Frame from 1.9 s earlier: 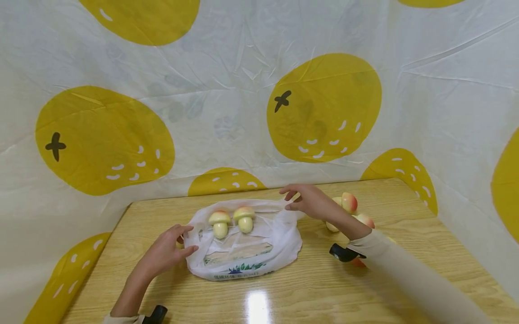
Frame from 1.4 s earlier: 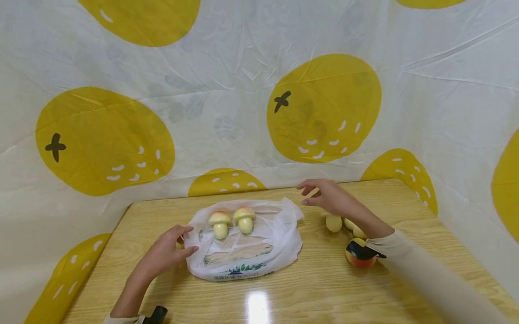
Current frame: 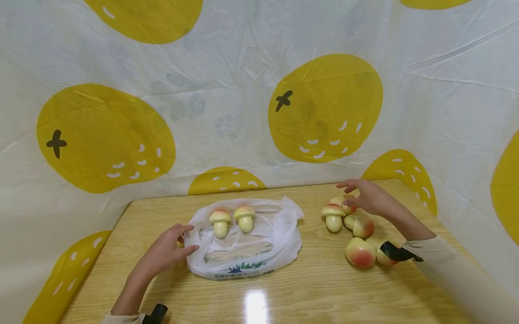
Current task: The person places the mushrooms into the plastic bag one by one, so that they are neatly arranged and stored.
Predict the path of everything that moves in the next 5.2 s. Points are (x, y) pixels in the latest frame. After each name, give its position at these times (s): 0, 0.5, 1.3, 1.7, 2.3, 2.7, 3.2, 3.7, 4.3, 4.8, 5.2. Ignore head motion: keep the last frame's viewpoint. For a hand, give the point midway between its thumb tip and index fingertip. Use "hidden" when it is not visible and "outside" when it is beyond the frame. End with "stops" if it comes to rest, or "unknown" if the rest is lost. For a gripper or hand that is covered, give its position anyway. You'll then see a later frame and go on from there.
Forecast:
yellow toy mushroom with red-tipped cap: (344, 203) (344, 200) (341, 195) (342, 194) (347, 197) (348, 199) (349, 200) (348, 200) (348, 191) (341, 186) (330, 186)
right hand: (346, 196) (348, 196) (346, 189) (351, 192) (351, 193) (351, 194) (350, 197) (349, 199) (348, 189) (341, 185) (332, 184)

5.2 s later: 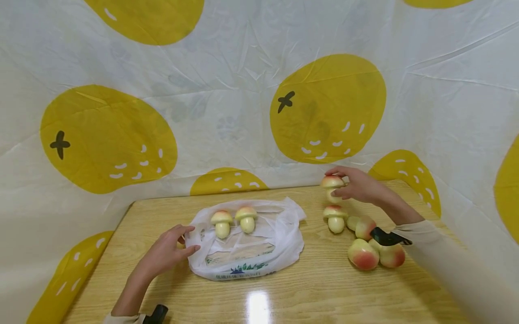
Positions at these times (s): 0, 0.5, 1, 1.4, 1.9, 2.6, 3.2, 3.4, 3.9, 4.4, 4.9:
yellow toy mushroom with red-tipped cap: (332, 187) (318, 187) (303, 194) (291, 198) (279, 204) (269, 209) (267, 213) stops
right hand: (334, 185) (319, 186) (304, 193) (292, 197) (280, 203) (270, 208) (268, 212) (268, 212) (266, 212) (273, 210) (290, 208)

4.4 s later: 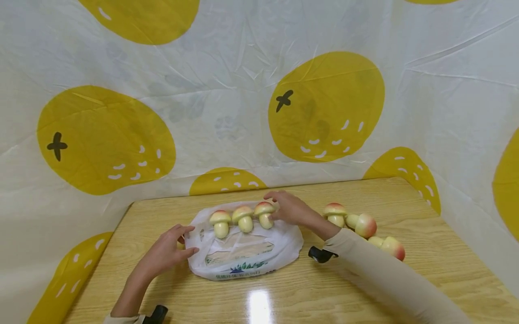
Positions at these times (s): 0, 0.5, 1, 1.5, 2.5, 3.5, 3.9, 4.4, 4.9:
yellow toy mushroom with red-tipped cap: (335, 214) (335, 214) (335, 214) (335, 214) (333, 218) (327, 221) (320, 210) (304, 204) (290, 207)
right hand: (272, 209) (290, 207) (311, 207) (327, 209) (336, 215) (329, 219) (320, 208) (305, 202) (291, 205)

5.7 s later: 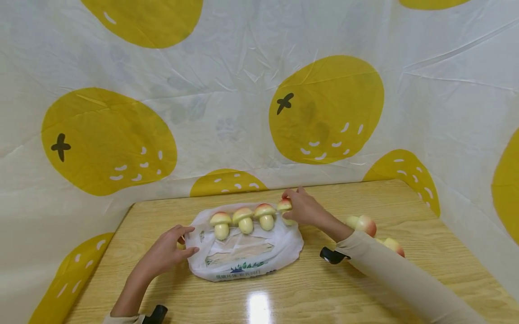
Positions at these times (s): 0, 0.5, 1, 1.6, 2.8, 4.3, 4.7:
right hand: (288, 208) (289, 208) (291, 207) (300, 205) (321, 215) (359, 217) (363, 218)

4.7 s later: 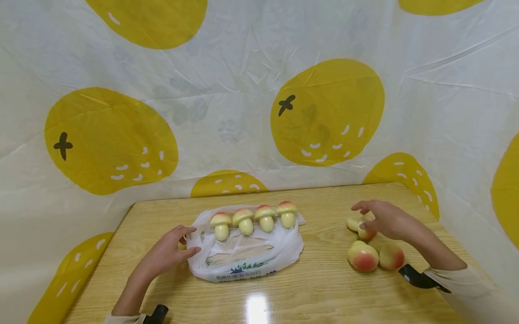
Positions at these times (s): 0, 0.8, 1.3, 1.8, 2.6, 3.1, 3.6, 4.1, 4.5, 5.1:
yellow toy mushroom with red-tipped cap: (362, 226) (357, 221) (352, 221) (348, 221) (343, 220) (343, 219) (341, 220) (340, 219) (337, 218) (332, 213)
right hand: (363, 220) (366, 222) (362, 221) (358, 218) (350, 215) (345, 214) (343, 219) (342, 218) (339, 216) (333, 212)

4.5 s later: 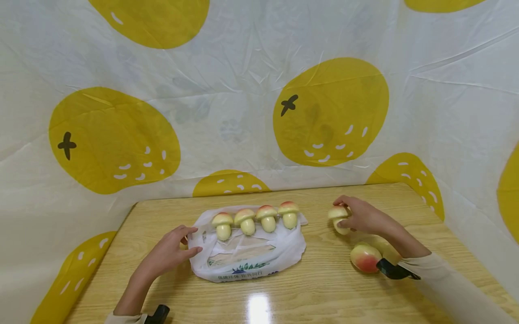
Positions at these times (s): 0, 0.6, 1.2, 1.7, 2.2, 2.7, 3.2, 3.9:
yellow toy mushroom with red-tipped cap: (340, 219) (335, 215) (325, 212) (312, 211) (293, 213) (282, 217) (267, 221) (254, 227)
right hand: (342, 217) (336, 212) (328, 209) (315, 208) (298, 211) (285, 215) (269, 220) (254, 226)

